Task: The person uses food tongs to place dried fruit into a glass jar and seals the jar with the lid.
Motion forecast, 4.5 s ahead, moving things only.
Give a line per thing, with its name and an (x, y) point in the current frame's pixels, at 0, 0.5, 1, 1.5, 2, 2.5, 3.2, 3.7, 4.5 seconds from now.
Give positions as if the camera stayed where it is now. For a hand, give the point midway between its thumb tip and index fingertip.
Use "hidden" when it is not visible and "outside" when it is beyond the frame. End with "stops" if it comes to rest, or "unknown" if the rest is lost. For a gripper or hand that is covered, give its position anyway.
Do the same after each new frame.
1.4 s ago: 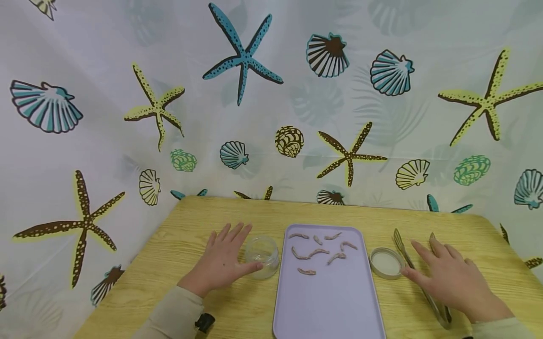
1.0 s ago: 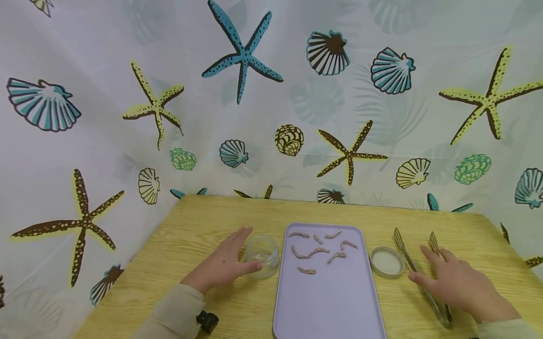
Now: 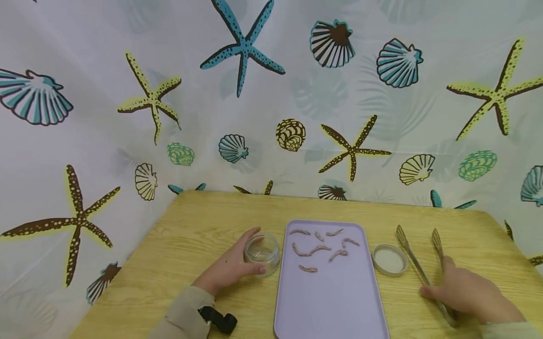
metal food tongs: (428, 273) (431, 262) (410, 240) (375, 236) (348, 237) (339, 238) (342, 239) (340, 239) (328, 234)
curved dried fruit strip: (300, 232) (300, 232) (300, 232) (300, 232) (300, 232) (300, 232) (300, 232) (299, 231) (283, 225)
right hand: (402, 263) (409, 260) (391, 241) (358, 236) (334, 237) (325, 235) (329, 236) (327, 236) (321, 233)

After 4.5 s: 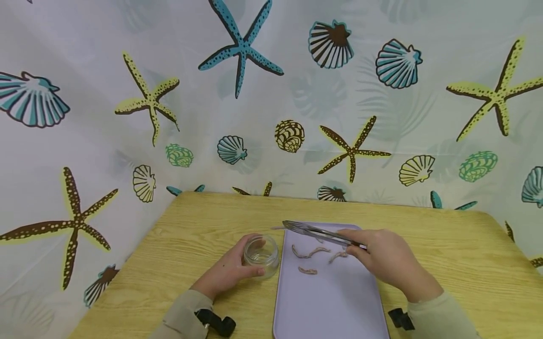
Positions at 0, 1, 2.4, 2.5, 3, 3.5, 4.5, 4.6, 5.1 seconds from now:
metal food tongs: (327, 236) (313, 246) (363, 237) (365, 237) (368, 239) (365, 235) (332, 234) (327, 236) (308, 247)
thin dried fruit strip: (335, 233) (335, 233) (335, 233) (335, 233) (335, 233) (333, 228) (297, 226) (291, 227) (272, 242)
right hand: (320, 235) (308, 243) (349, 234) (350, 234) (351, 236) (350, 232) (326, 232) (322, 234) (306, 245)

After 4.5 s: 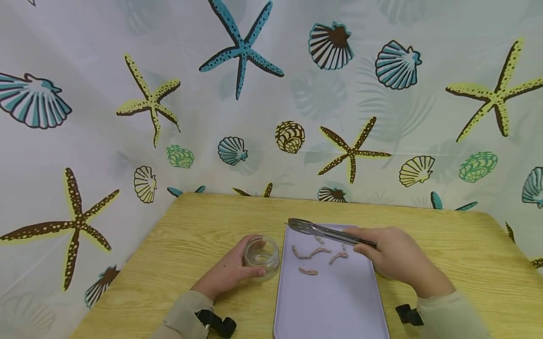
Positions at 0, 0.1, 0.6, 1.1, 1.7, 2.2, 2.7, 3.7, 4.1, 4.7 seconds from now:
metal food tongs: (333, 234) (328, 236) (308, 248) (306, 249) (316, 244) (335, 237) (347, 240) (351, 241) (351, 240) (348, 237)
thin dried fruit strip: (298, 226) (292, 228) (273, 242) hidden hidden hidden hidden hidden hidden hidden
right hand: (326, 233) (322, 235) (307, 245) (303, 246) (313, 242) (327, 236) (335, 235) (339, 238) (339, 237) (337, 234)

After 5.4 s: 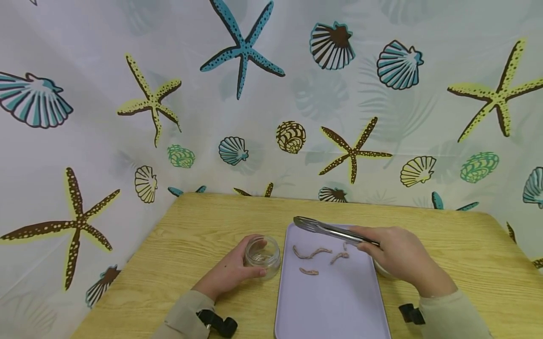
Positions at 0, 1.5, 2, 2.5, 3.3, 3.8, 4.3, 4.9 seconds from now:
metal food tongs: (337, 233) (324, 243) (329, 248) (331, 253) (332, 251) (331, 243) (322, 240) (307, 247)
bent dried fruit strip: (300, 255) (300, 255) (300, 255) (300, 255) (299, 250) (297, 239) (286, 234) (268, 242)
right hand: (330, 232) (318, 240) (322, 243) (323, 247) (325, 246) (325, 241) (319, 238) (306, 244)

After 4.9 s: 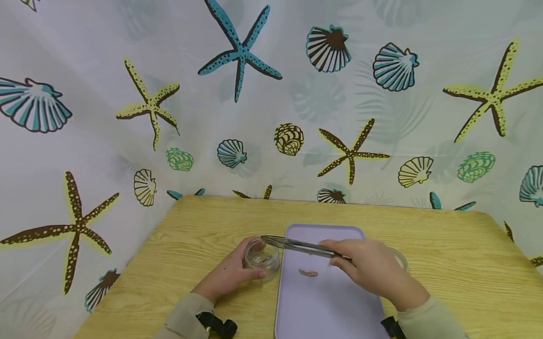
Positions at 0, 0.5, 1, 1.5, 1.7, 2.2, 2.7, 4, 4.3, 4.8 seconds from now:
metal food tongs: (305, 248) (302, 250) (312, 245) (338, 240) (347, 243) (353, 248) (352, 243) (331, 235) (310, 242) (300, 247)
arched dried fruit strip: (320, 251) (320, 251) (320, 251) (320, 251) (320, 251) (321, 249) (320, 243) (295, 232) (273, 239) hidden
right hand: (304, 245) (300, 247) (309, 243) (332, 237) (338, 237) (343, 242) (343, 238) (326, 234) (310, 240) (301, 243)

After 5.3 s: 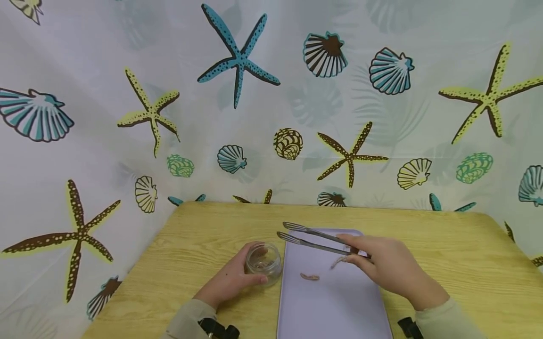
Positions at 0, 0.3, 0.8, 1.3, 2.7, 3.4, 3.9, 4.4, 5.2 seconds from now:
metal food tongs: (323, 241) (351, 237) (380, 245) (388, 252) (369, 249) (344, 247) (315, 251) (311, 253) (325, 256)
hooked dried fruit strip: (350, 247) (350, 247) (350, 247) (350, 246) (326, 238) (299, 237) (272, 247) hidden hidden
right hand: (321, 240) (344, 238) (368, 244) (375, 249) (360, 247) (341, 246) (315, 248) (310, 249) (321, 252)

